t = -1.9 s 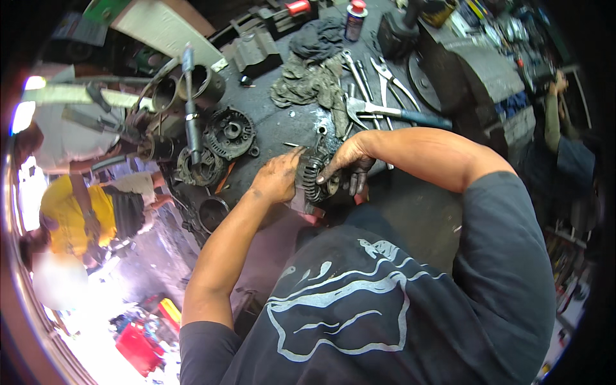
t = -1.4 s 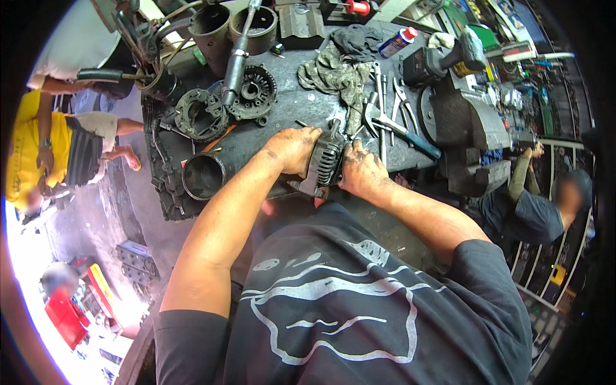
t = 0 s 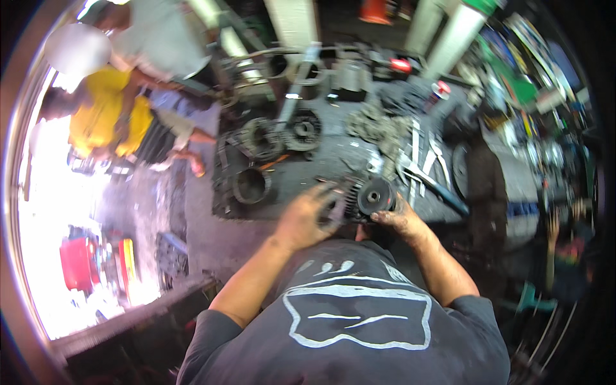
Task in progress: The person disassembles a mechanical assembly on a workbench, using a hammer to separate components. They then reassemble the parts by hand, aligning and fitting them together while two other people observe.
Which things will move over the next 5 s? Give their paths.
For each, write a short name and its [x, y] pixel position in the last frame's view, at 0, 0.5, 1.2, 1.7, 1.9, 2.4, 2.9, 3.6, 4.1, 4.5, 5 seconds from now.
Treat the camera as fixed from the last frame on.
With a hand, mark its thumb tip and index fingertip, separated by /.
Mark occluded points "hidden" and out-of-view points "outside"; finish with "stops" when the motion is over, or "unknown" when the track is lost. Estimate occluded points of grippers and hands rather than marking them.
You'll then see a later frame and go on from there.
alternator with mounting bracket: [345, 199] [345, 199] [345, 199] [357, 194] [356, 195] [354, 193] [349, 184] [337, 173] [346, 176] stops
round metal pulley: [375, 196] [227, 213] [266, 190] [291, 175] [291, 175] [291, 175] [291, 175] [291, 175] [291, 175] [291, 175] hidden
left hand: [332, 218]/[334, 190] [226, 218]/[222, 212] [292, 177]/[296, 171] [341, 216]/[323, 192] [349, 216]/[331, 196] [345, 207]/[333, 194] [334, 179]/[333, 178] [336, 185]/[325, 167] [334, 206]/[323, 165] [327, 206]/[324, 169] [318, 197]/[318, 174]
right hand: [372, 219]/[366, 191] [308, 233]/[298, 195] [375, 239]/[386, 223] [372, 193]/[377, 188] [362, 200]/[367, 192] [363, 185]/[364, 178] [353, 172]/[354, 165] [345, 166]/[355, 160] [361, 168]/[366, 164] [383, 203]/[389, 194] [422, 260]/[426, 258]

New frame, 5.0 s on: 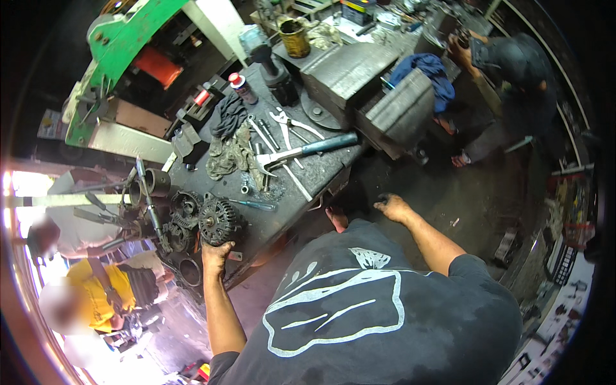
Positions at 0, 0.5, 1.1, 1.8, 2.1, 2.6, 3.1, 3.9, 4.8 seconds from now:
alternator with mounting bracket: [218, 220] [220, 216] [219, 223] [218, 224] [215, 222] [219, 217] [220, 218] [220, 214] [223, 209]
bench vise handle: [422, 157] [422, 157] [438, 134] [459, 123] [421, 162] [421, 168] [426, 163] [453, 146] hidden
left hand: [231, 244]/[219, 228] [230, 237]/[223, 227] [232, 246]/[216, 226] [231, 248]/[212, 227] [228, 247]/[213, 226] [228, 244]/[210, 222] [232, 241]/[212, 216] [238, 234]/[215, 220] [237, 231]/[212, 213]
right hand: [373, 205]/[380, 198] [409, 202]/[397, 212] [437, 119]/[435, 120] [456, 142]/[444, 125] [397, 181]/[391, 166] [408, 175]/[401, 157] [417, 156]/[411, 148] [457, 140]/[439, 132] [423, 157]/[414, 150]

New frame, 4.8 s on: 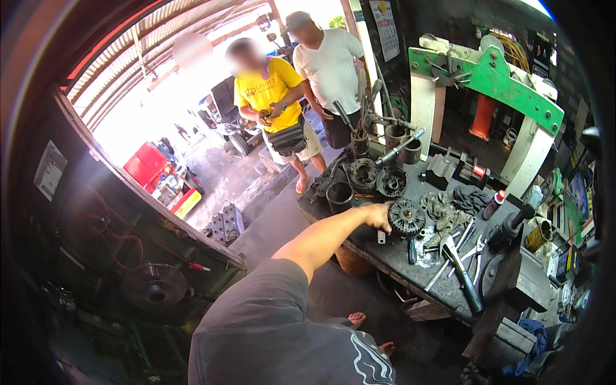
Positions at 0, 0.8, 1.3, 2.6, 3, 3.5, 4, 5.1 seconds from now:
alternator with mounting bracket: [406, 218] [391, 211] [396, 216] [392, 215] [397, 221] [398, 229] [499, 296] [519, 308]
bench vise handle: hidden [422, 354] [420, 357] outside [468, 373] stops
left hand: [388, 233]/[395, 207] [371, 223]/[384, 206] [376, 228]/[390, 208] [372, 229]/[385, 209] [377, 234]/[390, 210] [376, 246]/[388, 219] [468, 309]/[489, 275] [480, 286]/[476, 299]
right hand: [466, 370]/[470, 362] [434, 379]/[450, 363] [429, 378]/[440, 363] outside [428, 296]/[425, 284] [407, 234]/[413, 235] [511, 297]/[516, 299] [529, 309]/[529, 306]

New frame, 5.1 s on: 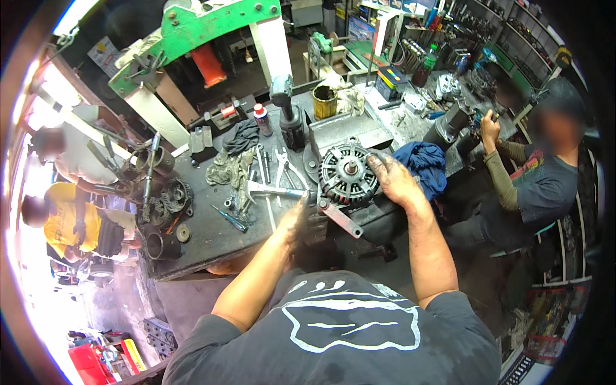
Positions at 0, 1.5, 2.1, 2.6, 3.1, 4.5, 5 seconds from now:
claw hammer with blue grip: [277, 191] [277, 191] [277, 191] [277, 191] [277, 191] [277, 191] [300, 194]
left hand: [305, 191]/[320, 197] [264, 232]/[275, 230] [264, 275]/[266, 272] [237, 267]/[231, 264] [143, 257]/[141, 257] [124, 237]/[118, 235] [138, 275]/[131, 273]
right hand: [370, 159]/[372, 153] [393, 211]/[404, 199] [392, 219]/[400, 202] [419, 197]/[423, 182] [466, 163]/[466, 161] [414, 255]/[402, 265] [293, 206]/[293, 192]

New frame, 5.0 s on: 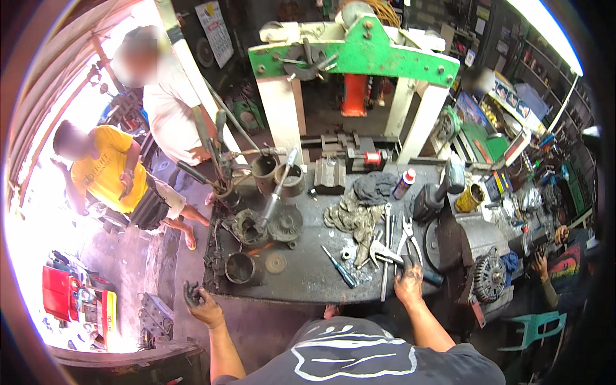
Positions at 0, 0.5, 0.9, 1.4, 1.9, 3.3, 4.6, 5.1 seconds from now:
claw hammer with blue grip: [404, 263] [396, 260] [403, 323] hidden hidden hidden hidden [479, 369]
steel punch: hidden hidden hidden hidden hidden hidden [323, 59] [509, 250]
left hand: [200, 289]/[189, 282] [296, 294]/[293, 286] [347, 272]/[348, 263] [452, 306]/[459, 297] [475, 365]/[487, 355] [284, 48]/[270, 57] [307, 41]/[313, 40] [509, 267]/[507, 254]
right hand: [399, 275]/[405, 262] [393, 265]/[400, 260] [395, 324]/[399, 324] outside [431, 383]/outside outside outside [476, 364]/[473, 364]

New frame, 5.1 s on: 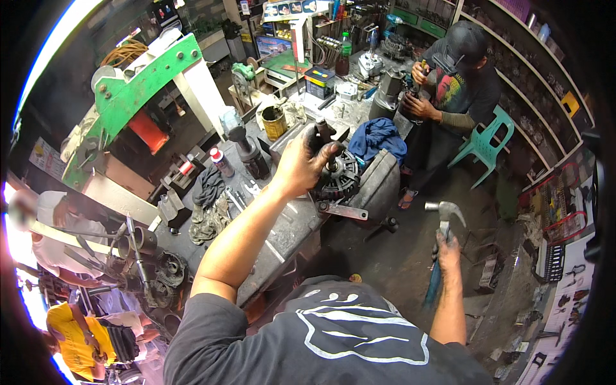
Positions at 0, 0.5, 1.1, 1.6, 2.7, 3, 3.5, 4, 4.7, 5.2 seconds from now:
claw hammer with blue grip: [444, 236] [422, 105] [359, 91] [351, 86] [341, 117] [341, 113] stops
steel punch: [321, 132] [331, 139] [333, 136] [335, 142] [333, 154] stops
left hand: [337, 144]/[327, 135] [337, 154]/[334, 143] [337, 156]/[335, 144] [342, 154]/[339, 141] [341, 199]/[338, 178] [343, 191]/[342, 174] [344, 190]/[336, 172] [335, 182]/[334, 166] stops
right hand: [437, 233]/[436, 236] [409, 130]/[400, 109] [346, 107]/[358, 97] [336, 120]/[348, 96] [330, 137]/[339, 124] [328, 138]/[334, 122] [330, 133]/[341, 119] [330, 135]/[342, 120] [328, 137]/[336, 113] [330, 134]/[335, 113]

